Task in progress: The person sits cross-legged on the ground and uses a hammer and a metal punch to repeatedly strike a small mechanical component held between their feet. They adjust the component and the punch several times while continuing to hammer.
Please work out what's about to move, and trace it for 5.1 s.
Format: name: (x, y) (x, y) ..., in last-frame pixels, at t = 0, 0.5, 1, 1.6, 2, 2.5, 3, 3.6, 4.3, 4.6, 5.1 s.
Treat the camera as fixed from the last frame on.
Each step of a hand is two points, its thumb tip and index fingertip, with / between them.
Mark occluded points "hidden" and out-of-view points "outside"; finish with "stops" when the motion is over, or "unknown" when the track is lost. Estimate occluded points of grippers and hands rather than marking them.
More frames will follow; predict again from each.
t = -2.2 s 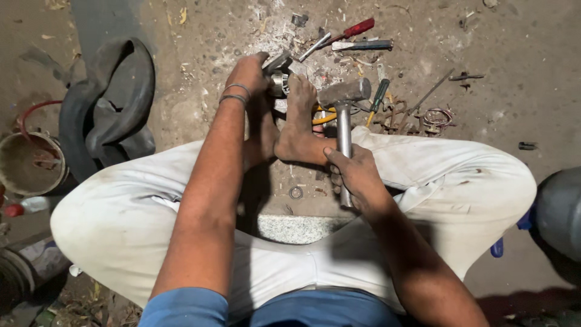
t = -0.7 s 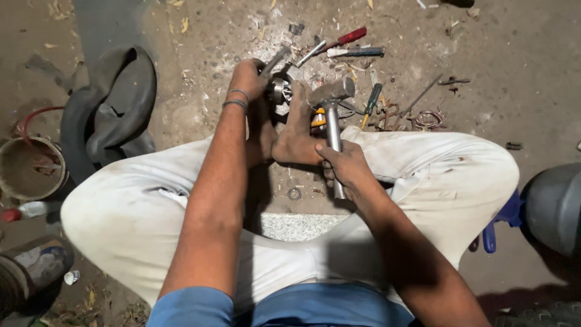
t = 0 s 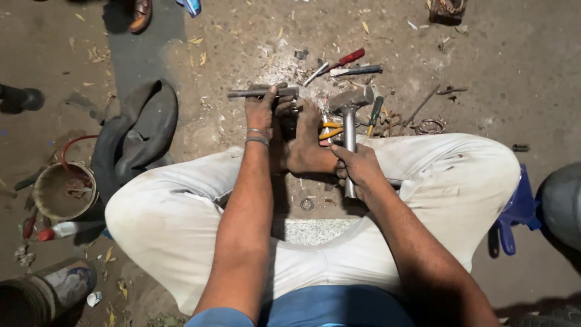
steel hammer: (350, 123) (348, 123) (349, 123) (352, 124) (350, 126) (375, 117) (333, 129) (384, 114) (384, 116) (378, 116) (364, 121)
metal chisel punch: (262, 93) (265, 105) (259, 106) (268, 111) (279, 112) (298, 109) (299, 112) (308, 109) (280, 118) (281, 117) (307, 108)
small motor rotor: (286, 105) (287, 118) (287, 105) stops
left hand: (275, 88)/(275, 88) (276, 100)/(271, 95) (275, 101)/(266, 101) (286, 109)/(281, 104) (291, 110)/(289, 105) (297, 111)/(294, 102) (300, 111)/(302, 101) (308, 108)/(305, 101) (289, 111)/(268, 91) (291, 110)/(270, 91) (296, 106)/(297, 100)
right hand: (333, 147)/(339, 152) (333, 146)/(336, 150) (334, 148)/(336, 151) (336, 149)/(337, 152) (335, 150)/(336, 152) (353, 149)/(356, 146) (329, 151)/(334, 145) (374, 122)/(368, 143) (362, 125)/(366, 133) (357, 127)/(362, 136) (343, 136)/(356, 145)

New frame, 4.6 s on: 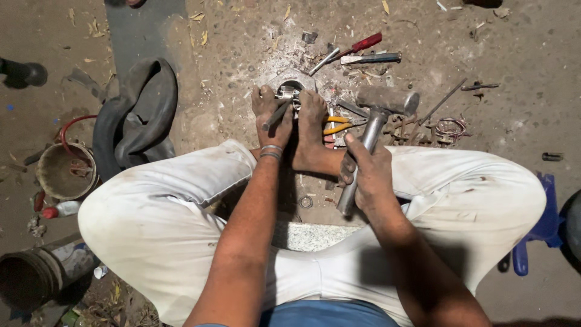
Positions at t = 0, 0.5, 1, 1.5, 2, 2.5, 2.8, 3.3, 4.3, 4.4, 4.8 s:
steel hammer: (374, 127) (362, 127) (426, 130) (340, 145) (351, 142) (347, 141) (350, 140) (442, 83) (341, 124) (348, 130) (352, 130)
metal chisel punch: (278, 114) (305, 106) (301, 110) (298, 114) (259, 104) (269, 101) (288, 93) (302, 87) (292, 100) (272, 94) (258, 91)
left hand: (289, 106)/(267, 85) (294, 104)/(295, 97) (300, 104)/(303, 101) (291, 111)/(291, 100) (277, 96)/(272, 97) (285, 97)/(279, 95) (294, 98)/(282, 91) (297, 95)/(293, 88) (292, 98)/(287, 92) (284, 94)/(277, 92) (278, 88)/(271, 93)
right hand: (350, 138)/(356, 146) (338, 141)/(352, 150) (365, 150)/(367, 165) (322, 171)/(329, 168) (330, 157)/(337, 166) (328, 159)/(331, 162) (332, 159)/(336, 164) (375, 129)/(379, 123) (325, 146)/(331, 154) (330, 150)/(336, 159) (334, 145)/(340, 156)

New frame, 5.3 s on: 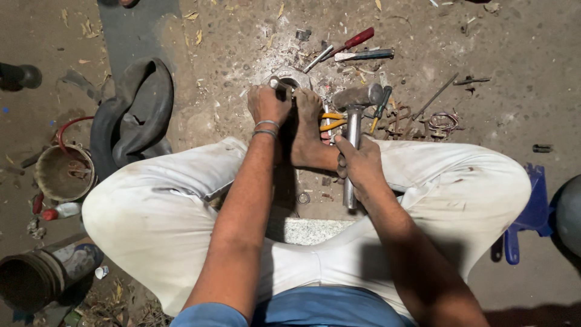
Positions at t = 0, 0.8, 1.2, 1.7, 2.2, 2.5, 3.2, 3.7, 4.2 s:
steel hammer: (354, 123) (355, 122) (374, 108) (331, 93) (428, 77) (346, 110) (356, 109) (498, 49) (333, 113)
metal chisel punch: (280, 86) (277, 81) (302, 76) (301, 84) (299, 81) (292, 87) (266, 85) (301, 83) (298, 94)
left hand: (290, 89)/(274, 94) (290, 84)/(278, 87) (296, 88)/(292, 82) (293, 90)/(291, 84) (292, 90)/(289, 83) (291, 93)/(286, 83) (284, 86)/(274, 86) (295, 91)/(291, 83) (293, 95)/(294, 81)
right hand: (336, 138)/(343, 147) (337, 138)/(340, 146) (355, 129)/(359, 135) (323, 115)/(331, 113) (340, 101)/(350, 100) (328, 139)/(332, 144) (337, 130)/(342, 137) (415, 100)/(415, 113) (320, 136)/(326, 138)

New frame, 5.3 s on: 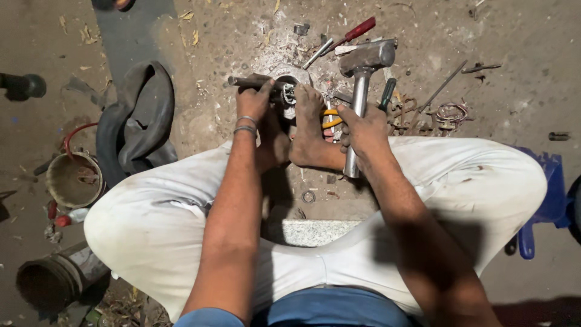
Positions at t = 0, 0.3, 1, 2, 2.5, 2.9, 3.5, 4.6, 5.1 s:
steel hammer: (361, 84) (359, 84) (331, 66) (350, 48) (348, 64) (346, 68) (345, 68) (339, 65) (347, 52)
metal chisel punch: (254, 84) (256, 73) (288, 72) (271, 74) (288, 82) (292, 86) (250, 57) (265, 75) (285, 74)
left hand: (272, 80)/(268, 81) (275, 75)/(270, 79) (287, 85)/(287, 67) (283, 80)/(277, 74) (278, 100)/(283, 73) (276, 97)/(278, 80) (268, 59)/(266, 57) (283, 79)/(272, 87) (288, 90)/(282, 78)
right hand: (341, 106)/(344, 110) (340, 105)/(340, 110) (317, 96)/(326, 96) (329, 86)/(339, 93) (330, 91)/(337, 101) (328, 95)/(332, 103) (327, 94)/(334, 102) (325, 96)/(334, 104) (327, 93)/(341, 101)

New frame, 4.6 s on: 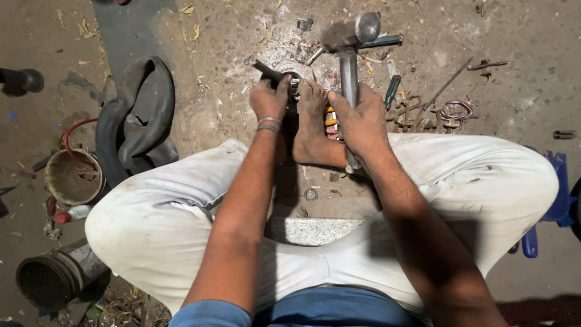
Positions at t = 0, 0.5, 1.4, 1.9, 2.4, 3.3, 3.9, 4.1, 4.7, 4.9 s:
steel hammer: (349, 64) (358, 51) (335, 77) (356, 97) (341, 115) stops
metal chisel punch: (271, 73) (291, 71) (288, 79) (249, 68) (311, 90) (358, 54) (232, 72) (190, 74) (208, 53) (217, 56)
ring of white wire windings: hidden hidden hidden hidden hidden (358, 70) outside outside (500, 190) hidden
blue plastic dustpan: (558, 191) (558, 191) (558, 191) (558, 191) (558, 191) (558, 191) (558, 191) (558, 191) (540, 181) (524, 188)
left hand: (289, 76)/(278, 85) (294, 87)/(288, 75) (290, 84)/(280, 75) (262, 79)/(257, 73) (295, 90)/(299, 73) (356, 86)/(352, 33) (244, 100)/(235, 83) (232, 93)/(224, 83) (217, 86)/(213, 86) (218, 85)/(215, 86)
right hand: (334, 95)/(343, 103) (338, 93)/(351, 101) (324, 105)/(333, 106) (345, 106)/(345, 100) (327, 109)/(342, 103) (393, 57)/(361, 61) outside outside (510, 178)/(514, 181) (470, 180)/(474, 180)

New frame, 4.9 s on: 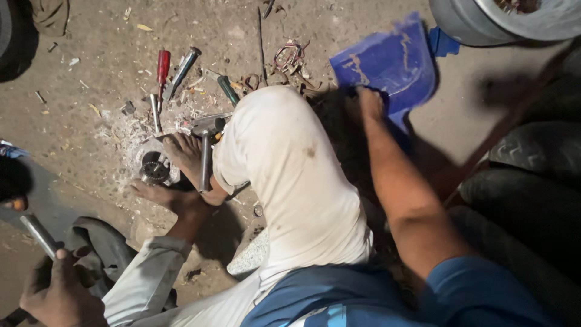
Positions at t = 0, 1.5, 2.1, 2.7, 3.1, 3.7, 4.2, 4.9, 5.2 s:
metal chisel punch: (44, 238) (55, 257) (55, 250) (81, 244) (143, 206) (153, 141) (147, 136) (151, 132) (153, 134)
small motor rotor: (155, 170) (155, 170) (155, 170) (155, 170) (155, 170) (154, 179) (169, 166) (178, 161) (177, 159)
left hand: (64, 254)/(69, 252) (64, 265)/(70, 261) (70, 262)/(71, 259) (98, 252)/(95, 251) (148, 224)/(134, 217) (150, 190)/(129, 180) (175, 174)/(150, 180) (164, 167)/(162, 160) (167, 166)/(169, 153)
right hand: (351, 96)/(356, 91) (333, 160)/(346, 153) (326, 147)/(338, 141) (315, 110)/(328, 99) (165, 155)/(158, 124) (175, 151)/(187, 138) (167, 148)/(183, 132) (171, 141)/(188, 131) (173, 142)/(190, 133)

